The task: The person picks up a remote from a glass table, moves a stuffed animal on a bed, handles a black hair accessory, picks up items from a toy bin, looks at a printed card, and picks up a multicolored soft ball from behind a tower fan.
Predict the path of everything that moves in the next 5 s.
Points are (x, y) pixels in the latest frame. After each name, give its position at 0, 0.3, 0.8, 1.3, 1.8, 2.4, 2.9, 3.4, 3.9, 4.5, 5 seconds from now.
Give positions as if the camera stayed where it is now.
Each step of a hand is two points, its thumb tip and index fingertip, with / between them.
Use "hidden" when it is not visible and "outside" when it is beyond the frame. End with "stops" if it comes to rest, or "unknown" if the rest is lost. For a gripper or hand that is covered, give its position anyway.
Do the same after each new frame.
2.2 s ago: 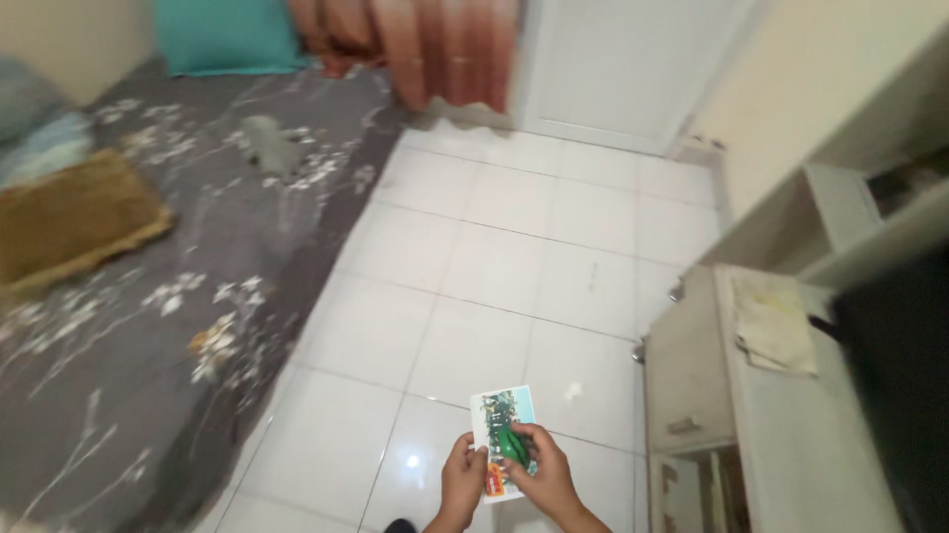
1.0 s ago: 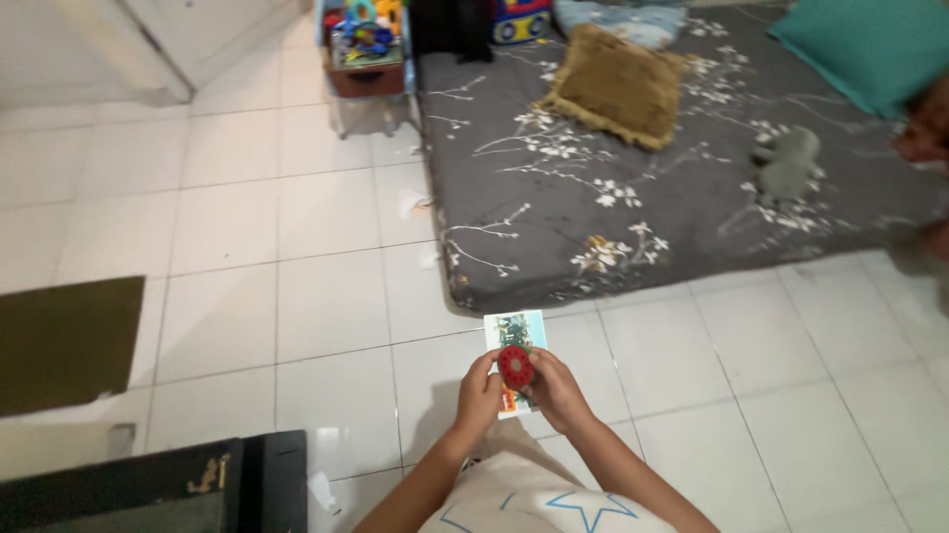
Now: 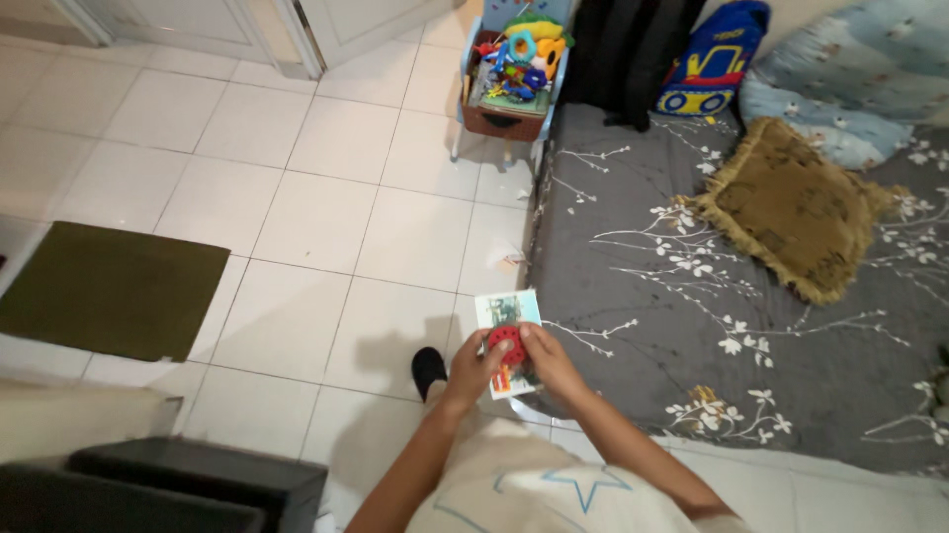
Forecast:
printed photo card: (510, 341) (451, 257) (444, 160) (483, 69) (480, 41) (494, 61) (494, 64) (494, 57) (487, 58) (477, 26) (477, 35)
toy watermelon half: (507, 345) (441, 256) (436, 149) (477, 52) (510, 42) (544, 82) (545, 103) (545, 87) stops
left hand: (506, 344)/(503, 335) (447, 262)/(444, 259) (440, 167)/(443, 165) (478, 77)/(475, 76) (474, 49)/(475, 46) (485, 66)/(488, 66) (486, 68)/(488, 69) (482, 61)/(485, 61) (473, 68)/(476, 68) (475, 36)/(479, 49) (476, 51)/(477, 57)
right hand: (526, 330)/(508, 330) (455, 256)/(447, 255) (447, 168)/(446, 164) (484, 84)/(482, 82) (513, 71)/(517, 76) (541, 107)/(550, 114) (542, 126)/(560, 130) (547, 115)/(553, 121) (495, 64)/(497, 66) (470, 37)/(476, 33) (475, 44)/(482, 40)

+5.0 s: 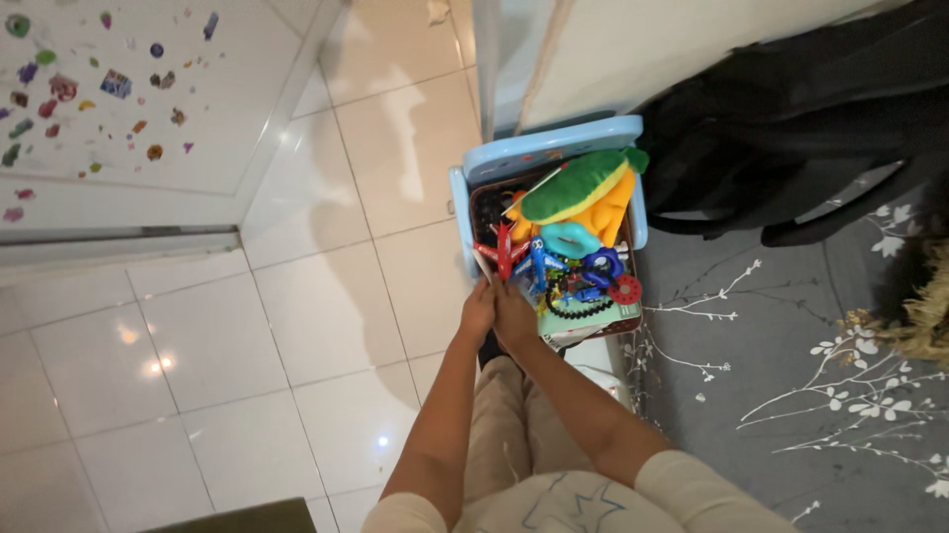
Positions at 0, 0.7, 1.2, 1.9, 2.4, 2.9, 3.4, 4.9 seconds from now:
printed photo card: (483, 266) (488, 287) (498, 307) (498, 307) (498, 307) hidden hidden hidden
left hand: (491, 285)/(490, 272) (513, 311)/(482, 282) (630, 372)/(624, 325) (697, 456)/(726, 409) outside/(734, 502) outside outside outside
right hand: (495, 302)/(497, 275) (588, 327)/(598, 297) (656, 390)/(678, 357) (731, 479)/(777, 456) outside outside outside outside

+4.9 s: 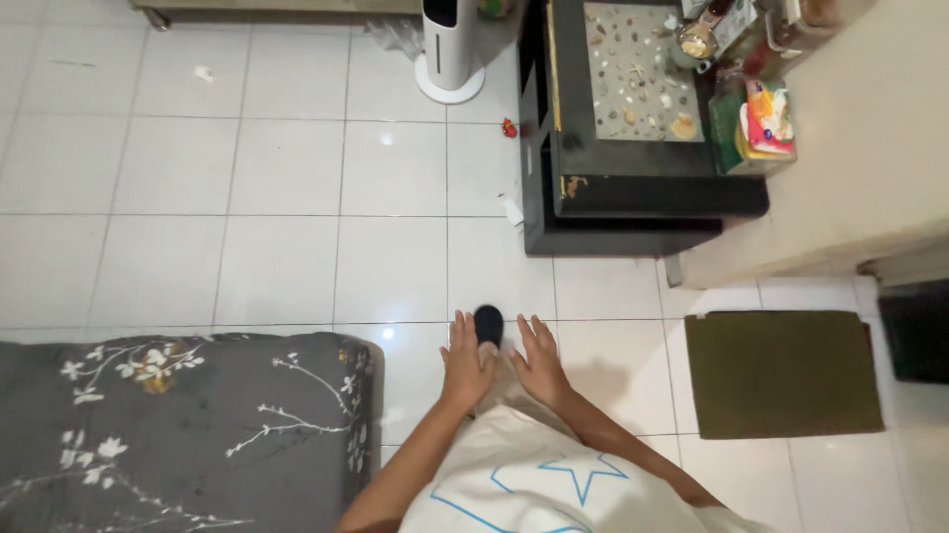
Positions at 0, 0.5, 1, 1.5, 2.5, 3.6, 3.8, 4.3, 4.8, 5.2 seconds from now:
small red and green toy car: (509, 129) (509, 129) (509, 129) (509, 129) (509, 129) (490, 123) (485, 93) (474, 30) (466, 11) (441, 22)
left hand: (496, 353)/(469, 316) (496, 213)/(470, 179) (473, 111)/(455, 80) (475, 43)/(467, 16) (478, 105)/(472, 92) (474, 110)/(466, 95) (472, 98)/(464, 86) (466, 56)/(461, 54) (464, 20)/(454, 25) (442, 33)/(428, 36)
right hand: (513, 353)/(522, 318) (500, 209)/(510, 174) (482, 118)/(498, 96) (503, 49)/(502, 43) (499, 126)/(506, 108) (483, 127)/(490, 116) (476, 100)/(488, 84) (467, 41)/(474, 15) (466, 15)/outside (447, 23)/outside

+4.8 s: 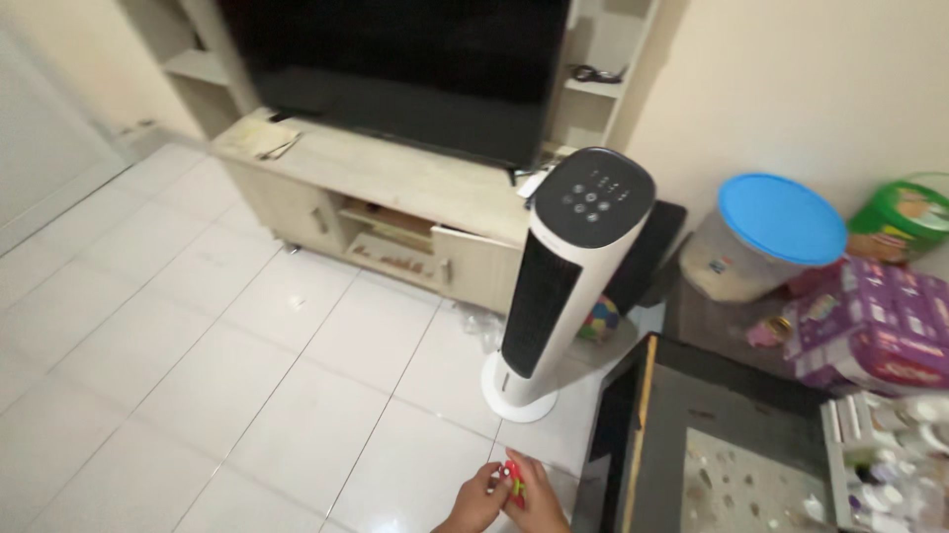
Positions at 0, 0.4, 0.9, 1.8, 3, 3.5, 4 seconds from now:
small red and green toy car: (512, 478) outside outside outside hidden hidden hidden
left hand: (506, 483)/(496, 466) outside/(441, 516) outside outside unknown
right hand: (505, 499)/(510, 453) outside/(444, 503) outside outside unknown

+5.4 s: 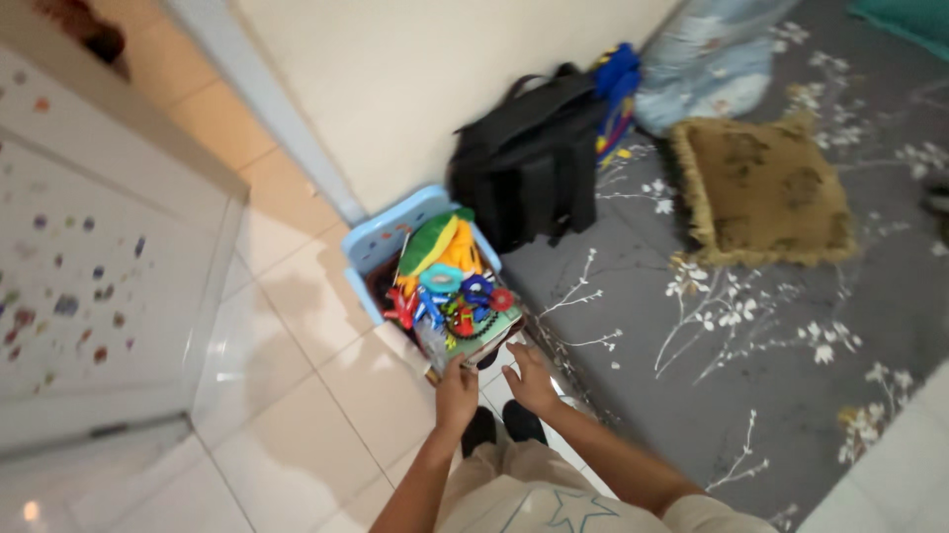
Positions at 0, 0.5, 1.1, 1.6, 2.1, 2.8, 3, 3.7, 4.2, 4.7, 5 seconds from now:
left hand: (472, 369)/(463, 357) (546, 370)/(545, 374) (680, 494)/(679, 479) outside outside outside outside outside outside outside outside
right hand: (504, 368)/(508, 344) (564, 392)/(579, 364) (694, 520)/(719, 501) outside outside outside outside outside outside outside outside

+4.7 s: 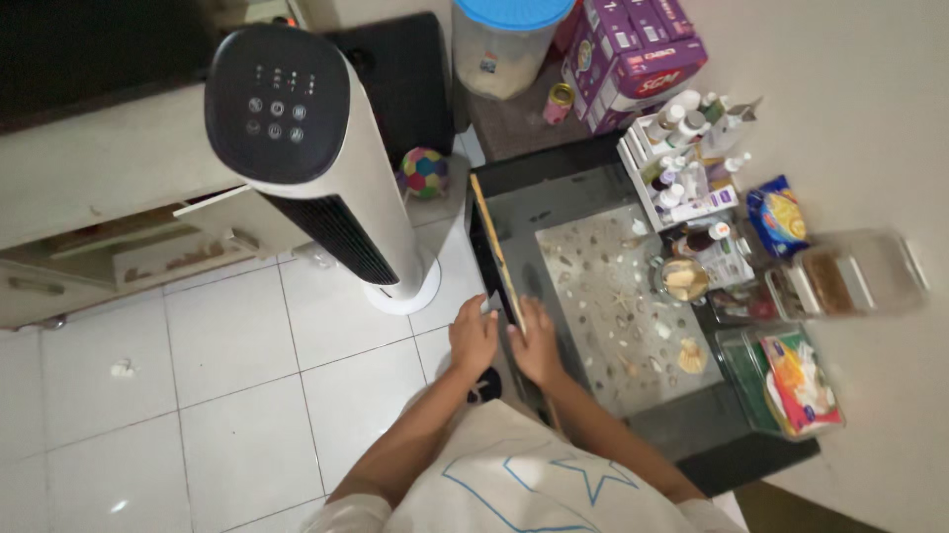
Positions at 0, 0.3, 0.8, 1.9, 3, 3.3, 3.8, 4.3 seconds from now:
multicolored soft ball: (423, 173) (423, 173) (423, 173) (423, 173) (431, 174) (428, 167) (430, 133) (463, 96)
left hand: (493, 315)/(482, 297) (490, 264)/(479, 248) (464, 170)/(453, 159) (438, 162)/(422, 152) (436, 176)/(430, 174) (442, 167)/(432, 167) (434, 136)/(427, 139) (459, 93)/(451, 95)
right hand: (512, 328)/(525, 299) (508, 270)/(523, 241) (477, 183)/(489, 156) (452, 139)/(450, 113) (458, 144)/(450, 119) (457, 141)/(451, 120) (462, 133)/(462, 109) (494, 113)/(504, 88)

